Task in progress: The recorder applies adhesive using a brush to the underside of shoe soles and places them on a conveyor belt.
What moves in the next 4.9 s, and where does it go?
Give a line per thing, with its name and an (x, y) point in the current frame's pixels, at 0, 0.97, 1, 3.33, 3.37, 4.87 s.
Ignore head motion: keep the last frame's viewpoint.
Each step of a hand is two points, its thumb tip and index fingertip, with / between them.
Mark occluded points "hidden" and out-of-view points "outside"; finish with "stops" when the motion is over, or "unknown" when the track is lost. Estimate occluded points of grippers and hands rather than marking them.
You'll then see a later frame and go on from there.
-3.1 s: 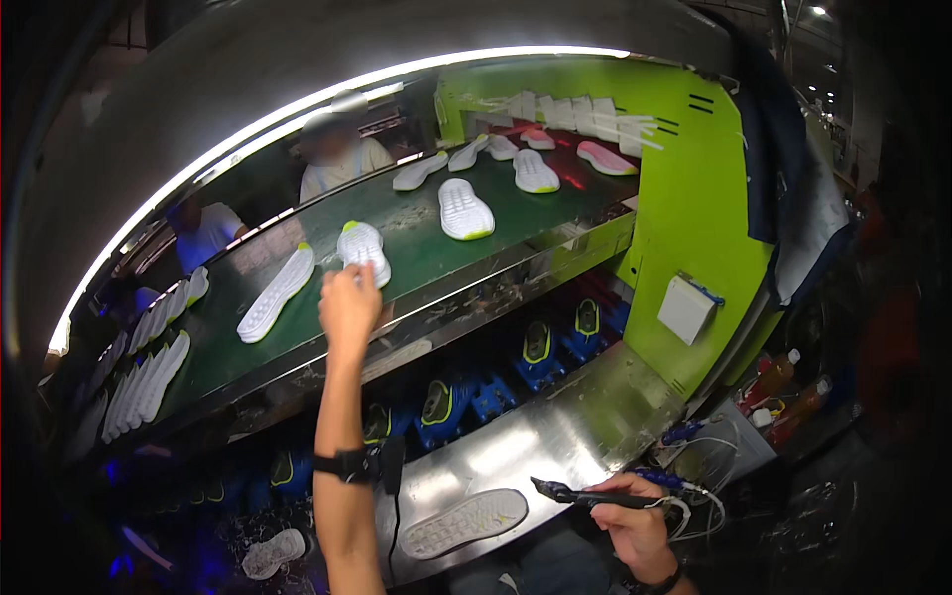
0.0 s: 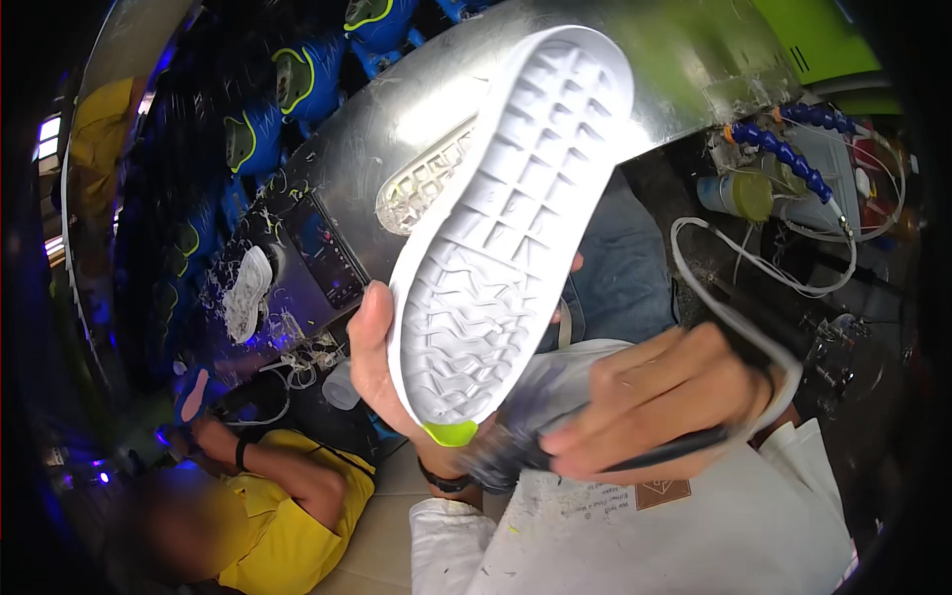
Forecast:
black adhesive brush with tube: (602, 454) (560, 415) (516, 505) (532, 462) (544, 462) (741, 362)
white sole with lime toe: (509, 238) (395, 289) (373, 279) hidden hidden hidden
white sole with lime toe: hidden hidden hidden (427, 253) (371, 252) (545, 235)
left hand: (352, 274)/(490, 188) (257, 351)/(375, 203) (246, 359)/(360, 207) (302, 309)/(383, 266) (298, 318)/(372, 269) (389, 251)/(531, 181)
right hand: (603, 456)/(589, 444) (517, 510)/(462, 498) (503, 523)/(444, 517) (540, 471)/(500, 462) (557, 482)/(518, 478) (681, 389)/(682, 366)

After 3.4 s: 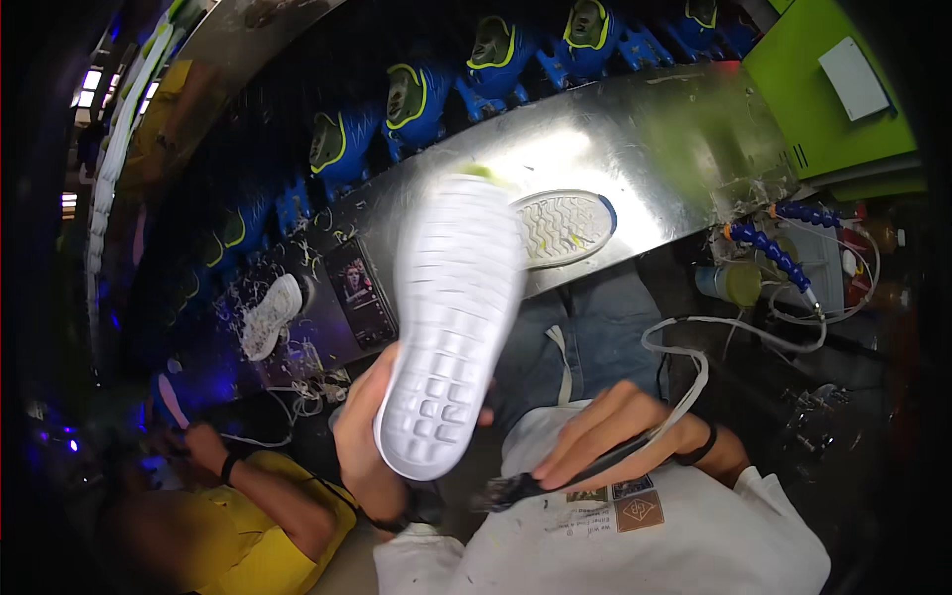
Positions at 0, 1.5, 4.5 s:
black adhesive brush with tube: (573, 472) (700, 402) (579, 284)
white sole with lime toe: (451, 320) (581, 322) hidden
left hand: (391, 363)/(444, 331) (488, 326)/(572, 283) (516, 382)/(534, 350)
right hand: (579, 488)/(558, 480) (663, 421)/(663, 404) (587, 300)/(589, 269)

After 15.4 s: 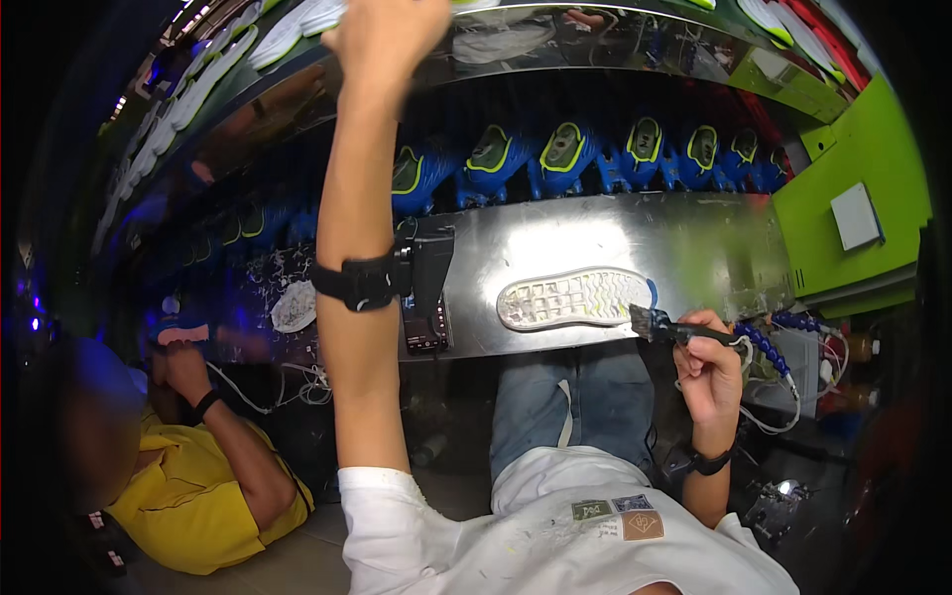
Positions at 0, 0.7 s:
left hand: outside (602, 409)/(601, 385)

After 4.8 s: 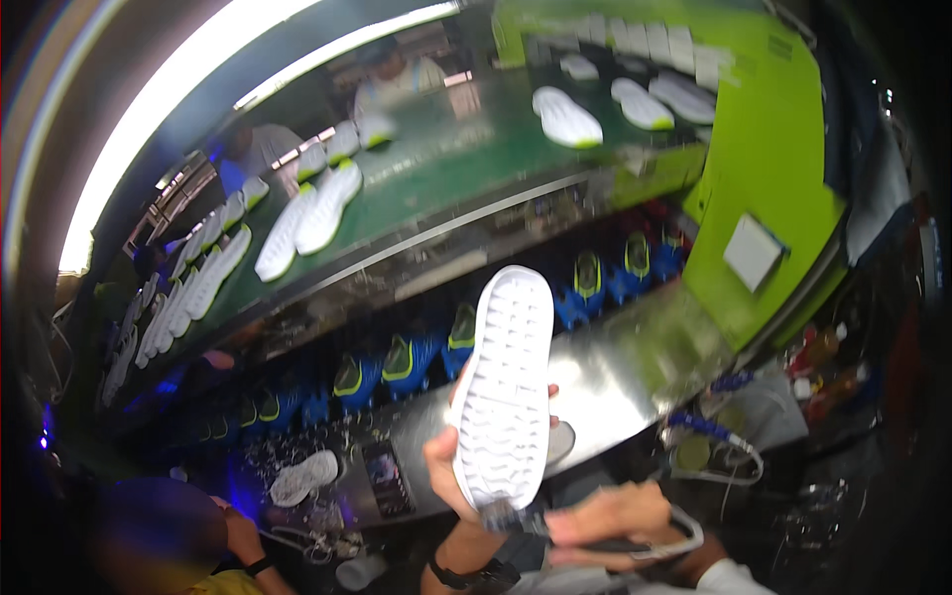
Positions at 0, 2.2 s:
black adhesive brush with tube: (573, 533) (511, 564)
white sole with lime toe: (567, 118) (433, 475)
left hand: (435, 430)/(491, 367) (417, 510)/(439, 494)
right hand: (563, 553)/(559, 528) (517, 569)/(505, 562)

